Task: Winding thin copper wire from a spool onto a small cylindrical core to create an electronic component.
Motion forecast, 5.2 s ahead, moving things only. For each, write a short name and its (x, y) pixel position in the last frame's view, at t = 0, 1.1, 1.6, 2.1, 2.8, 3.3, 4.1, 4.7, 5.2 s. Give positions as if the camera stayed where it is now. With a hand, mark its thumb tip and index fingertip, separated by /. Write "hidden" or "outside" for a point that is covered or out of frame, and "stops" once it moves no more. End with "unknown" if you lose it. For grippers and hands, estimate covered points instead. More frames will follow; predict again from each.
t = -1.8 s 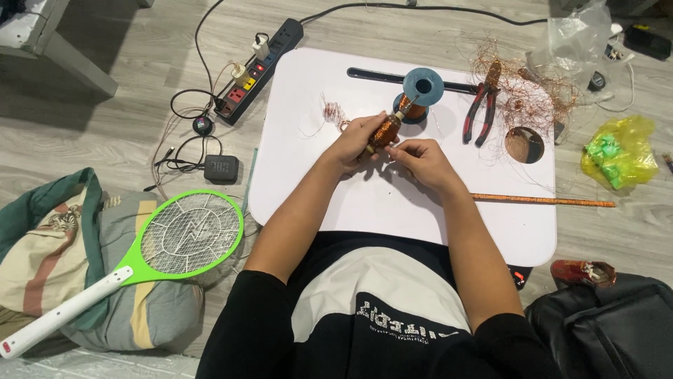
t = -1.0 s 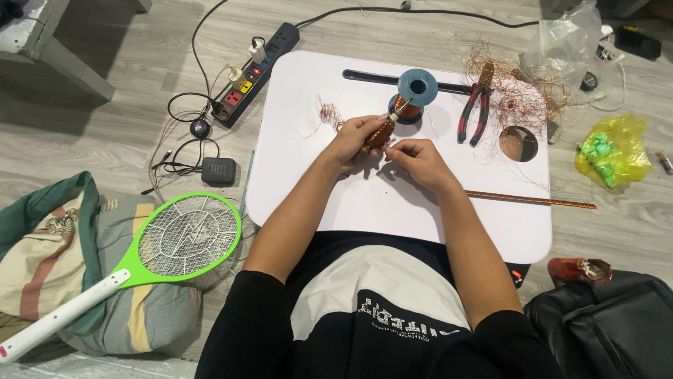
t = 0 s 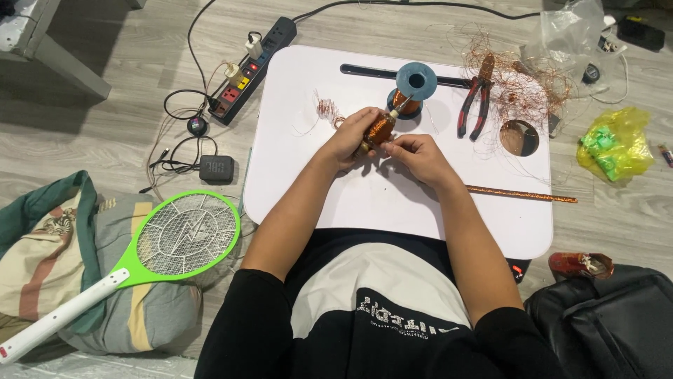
copper-wound cylindrical core with metal shaft: (380, 130) (380, 132) (383, 133) (377, 128) (376, 127) (368, 120) stops
long thin rod wrapped in copper wire: (482, 189) (477, 191) (478, 196) (483, 202) (445, 196) (438, 205) stops
left hand: (381, 110)/(391, 117) (389, 120)/(387, 126) (388, 115)/(395, 120) (392, 129)/(387, 120) (395, 142)/(393, 123) (388, 134)/(384, 121) (381, 132)/(373, 125) (387, 134)/(382, 116) (387, 136)/(383, 118)
right hand: (382, 145)/(382, 153) (384, 151)/(387, 161) (384, 155)/(384, 157) (390, 154)/(390, 155) (402, 148)/(401, 147) (391, 82)/(382, 73) outside/(351, 9) (538, 250)/(489, 242) unknown

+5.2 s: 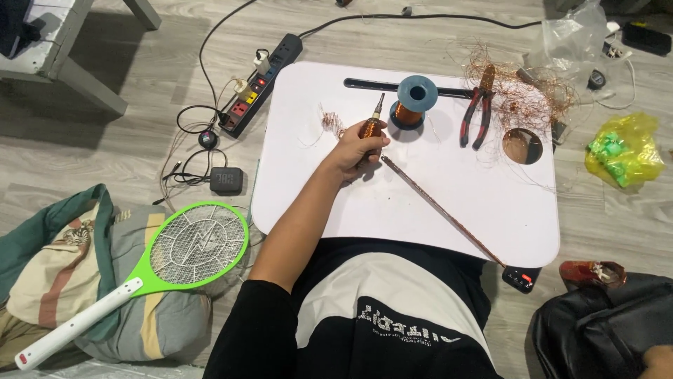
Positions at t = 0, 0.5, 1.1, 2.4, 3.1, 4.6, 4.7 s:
long thin rod wrapped in copper wire: (444, 213) (444, 213) (458, 201) (452, 187) (502, 241) (492, 186) (528, 231)
left hand: (389, 143)/(384, 126) (387, 144)/(385, 129) (377, 131)/(376, 118) (373, 116)/(384, 129) (386, 128)/(385, 124) (393, 129)/(388, 127) (388, 125)/(385, 124)

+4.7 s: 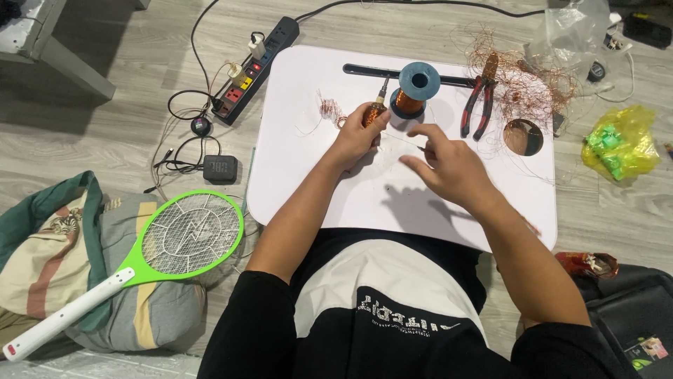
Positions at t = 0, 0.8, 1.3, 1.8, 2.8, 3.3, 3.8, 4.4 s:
long thin rod wrapped in copper wire: (529, 225) (548, 244) (453, 157) (550, 220) (587, 248) (534, 181) (553, 200) (540, 184)
left hand: (389, 115)/(386, 113) (391, 114)/(386, 111) (393, 114)/(386, 111) (393, 113)/(387, 109) (392, 114)/(385, 108) (395, 117)/(385, 109) (396, 120)/(387, 110) (396, 132)/(390, 115)
right hand: (408, 160)/(413, 138) (428, 152)/(441, 160) (451, 160)/(446, 151) (452, 152)/(448, 150) (448, 175)/(438, 165) (443, 182)/(435, 174) (453, 171)/(447, 164) (450, 149)/(447, 142)

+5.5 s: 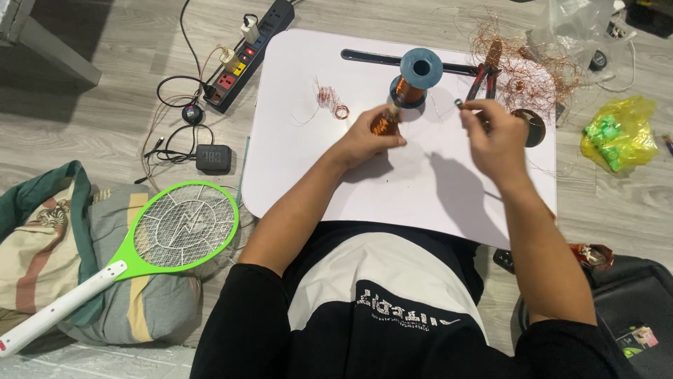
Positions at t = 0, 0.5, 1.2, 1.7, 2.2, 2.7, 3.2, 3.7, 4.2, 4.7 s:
copper-wound cylindrical core with metal shaft: (385, 123) (367, 107) (379, 115) (378, 117) (376, 119) (369, 112) (375, 115) (354, 95) (355, 97) (358, 99)
long thin rod wrapped in copper wire: (494, 142) (588, 245) (515, 215) (636, 272) (644, 254) (632, 219) (526, 151) (634, 229) (621, 189) (543, 156)
left hand: (404, 142)/(403, 121) (391, 122)/(383, 101) (399, 136)/(393, 117) (397, 136)/(394, 118) (394, 137)/(392, 119) (388, 132)/(383, 112) (393, 134)/(389, 116) (378, 111)/(368, 93) (377, 116)/(369, 98) (380, 118)/(373, 101)
right hand: (465, 111)/(465, 106) (468, 157)/(465, 164) (497, 145)/(497, 152) (515, 155)/(510, 157) (533, 160)/(529, 163) (511, 174)/(517, 172) (533, 150)/(520, 158) (498, 196)/(493, 214) (516, 194)/(499, 185) (565, 158)/(546, 167)

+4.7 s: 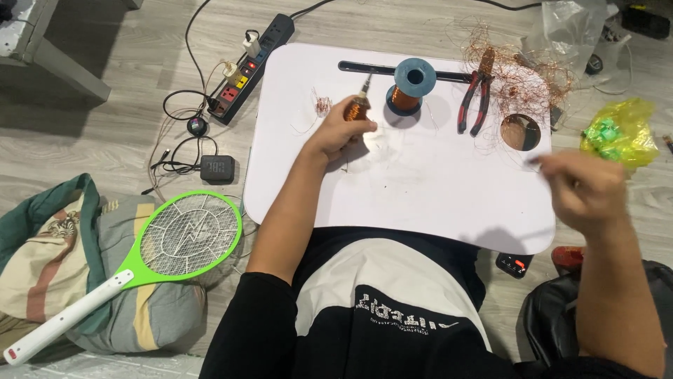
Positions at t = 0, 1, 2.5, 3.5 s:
copper-wound cylindrical core with metal shaft: (355, 109) (338, 102) (365, 123) (348, 113)
long thin rod wrapped in copper wire: (534, 161) (556, 203) (549, 191) (549, 191)
left hand: (376, 127)/(369, 112) (357, 106)/(347, 102) (373, 113)/(369, 111) (368, 118)/(338, 91)
right hand: (555, 162)/(538, 171) (493, 182)/(489, 170) (388, 126)/(387, 128) (615, 343)/(654, 312)

